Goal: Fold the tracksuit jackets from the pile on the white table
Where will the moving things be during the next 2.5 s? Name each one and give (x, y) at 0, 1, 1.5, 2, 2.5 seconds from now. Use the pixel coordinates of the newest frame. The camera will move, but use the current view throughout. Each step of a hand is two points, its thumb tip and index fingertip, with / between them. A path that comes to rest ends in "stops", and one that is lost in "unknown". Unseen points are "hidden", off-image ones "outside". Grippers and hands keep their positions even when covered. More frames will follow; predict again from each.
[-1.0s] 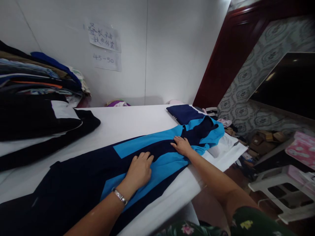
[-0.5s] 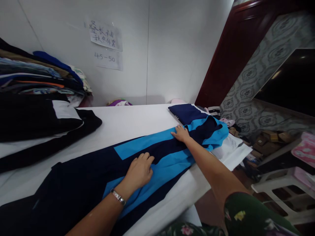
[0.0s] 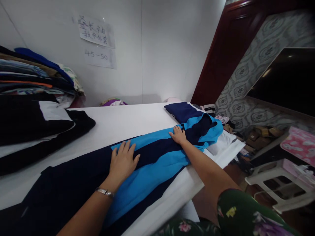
left hand: (138, 153)/(137, 147) (141, 153)/(138, 146) (155, 171)/(156, 172) (157, 169)/(154, 170) (160, 172)/(156, 172)
right hand: (170, 132)/(174, 128) (208, 146)/(206, 142) (202, 143)/(200, 144) (200, 146)/(198, 143) (192, 145)/(190, 146)

